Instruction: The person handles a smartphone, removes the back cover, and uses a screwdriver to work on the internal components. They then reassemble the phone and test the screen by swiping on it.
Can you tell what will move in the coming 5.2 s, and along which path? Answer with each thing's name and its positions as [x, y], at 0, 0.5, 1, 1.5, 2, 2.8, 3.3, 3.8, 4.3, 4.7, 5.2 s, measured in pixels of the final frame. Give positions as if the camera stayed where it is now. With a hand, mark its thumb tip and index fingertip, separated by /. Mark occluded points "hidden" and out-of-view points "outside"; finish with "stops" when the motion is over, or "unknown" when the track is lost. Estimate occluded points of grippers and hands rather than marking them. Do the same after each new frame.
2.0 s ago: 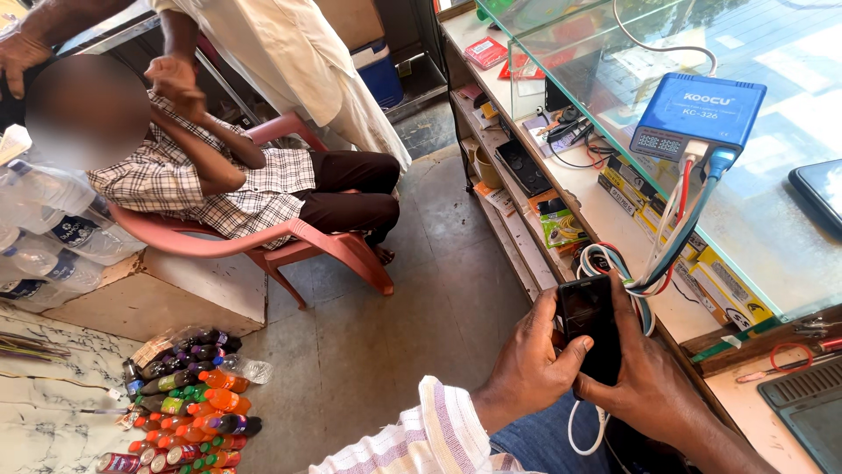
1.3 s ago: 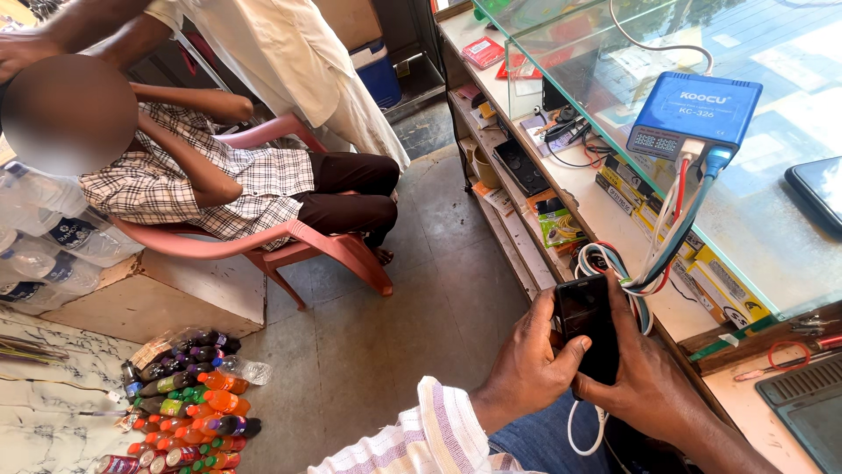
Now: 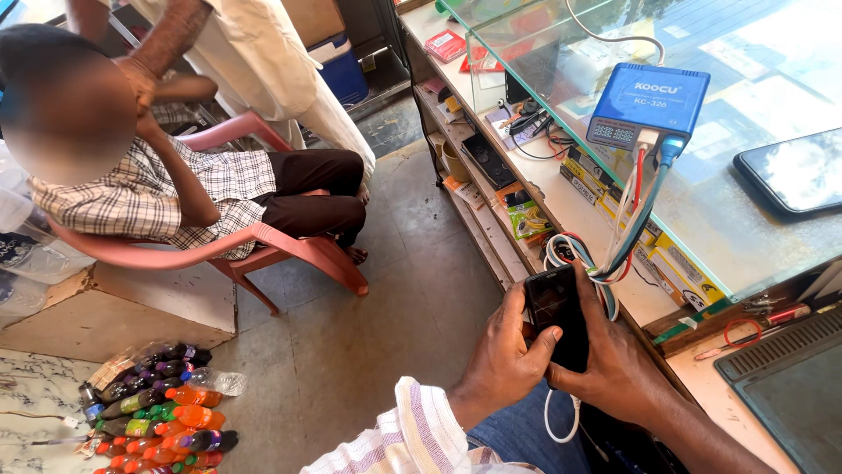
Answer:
right hand: [548, 361]/[583, 254] [548, 363]/[584, 255] [547, 364]/[584, 256] [546, 363]/[583, 258] [542, 356]/[586, 272] [540, 348]/[585, 283] [543, 350]/[590, 285] [543, 350]/[586, 284] stops

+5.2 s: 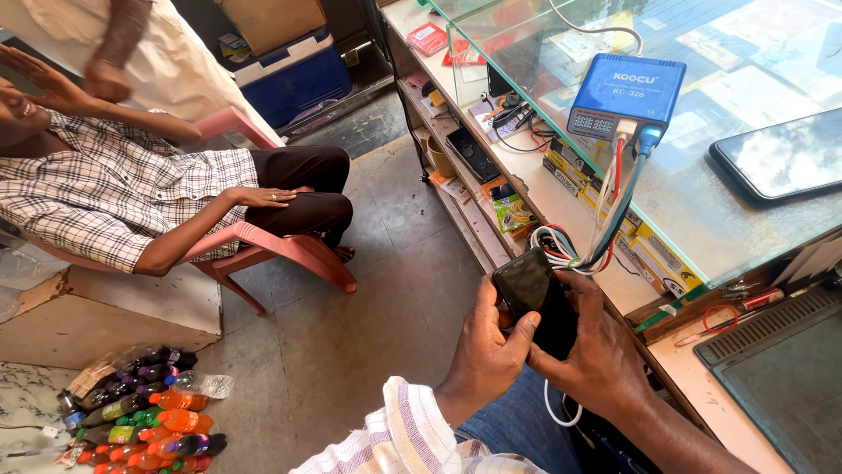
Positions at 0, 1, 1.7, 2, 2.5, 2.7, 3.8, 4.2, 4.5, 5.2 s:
black smartphone with white charging cable: [538, 303] [538, 303] [537, 303] [538, 303] [538, 303] [539, 304] [545, 303] [574, 330] [662, 425] outside
left hand: [533, 315]/[521, 279] [534, 314]/[522, 279] [534, 314]/[523, 278] [534, 315]/[524, 278] [535, 315]/[523, 282] [535, 315]/[524, 282] [542, 318]/[530, 277] [570, 344]/[563, 297] [653, 433]/[656, 382] outside/[744, 429]
right hand: [527, 340]/[566, 271] [529, 342]/[565, 267] [527, 342]/[562, 267] [526, 342]/[563, 267] [527, 342]/[564, 268] [528, 342]/[565, 269] [534, 343]/[572, 274] [552, 366]/[616, 305] [618, 446]/[720, 417] outside

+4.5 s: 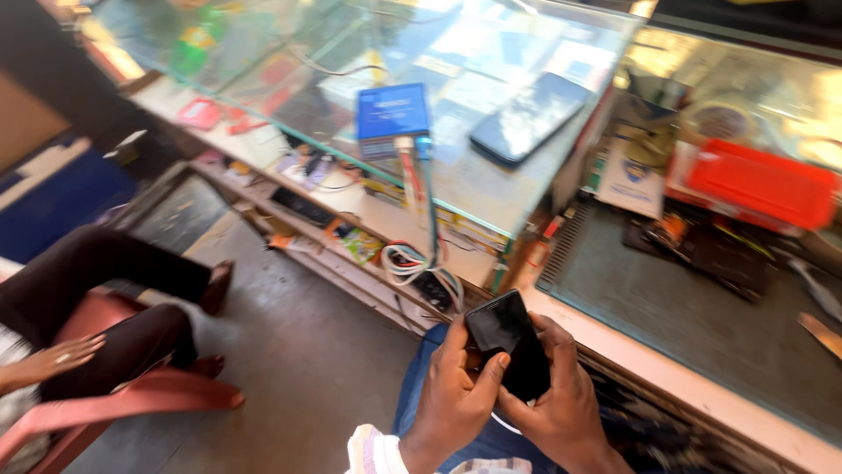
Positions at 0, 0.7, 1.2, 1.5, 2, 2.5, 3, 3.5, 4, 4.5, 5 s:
black smartphone with white charging cable: [509, 345] [564, 356] [566, 377] [579, 375] [696, 333] [710, 330] [708, 333] [704, 330] [700, 334] [719, 348] [708, 338]
left hand: [504, 355]/[490, 316] [585, 385]/[554, 313] [585, 405]/[572, 347] [602, 403]/[572, 327] [650, 307]/[637, 227] [569, 145]/[519, 91] [548, 142]/[511, 77] [556, 151]/[509, 76] [539, 147]/[503, 106] [641, 248]/[644, 202] [671, 377]/[681, 308]
right hand: [494, 381]/[537, 314] [569, 402]/[593, 359] [567, 421]/[576, 385] [581, 419]/[590, 380] [682, 361]/[774, 333] [699, 350]/[713, 323] [688, 366]/[714, 326] [689, 367]/[713, 328] [686, 369]/[713, 331] [694, 385]/[725, 351] [687, 379]/[701, 359]

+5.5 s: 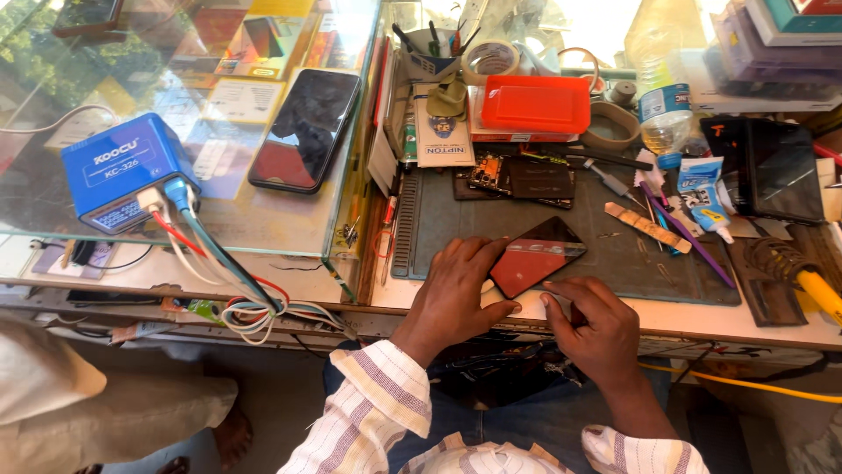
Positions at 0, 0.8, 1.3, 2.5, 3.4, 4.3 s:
left hand: [513, 307]/[504, 238] [515, 306]/[503, 244] [518, 306]/[502, 239] [519, 305]/[503, 240] [519, 304]/[504, 241] [472, 226]/[443, 159]

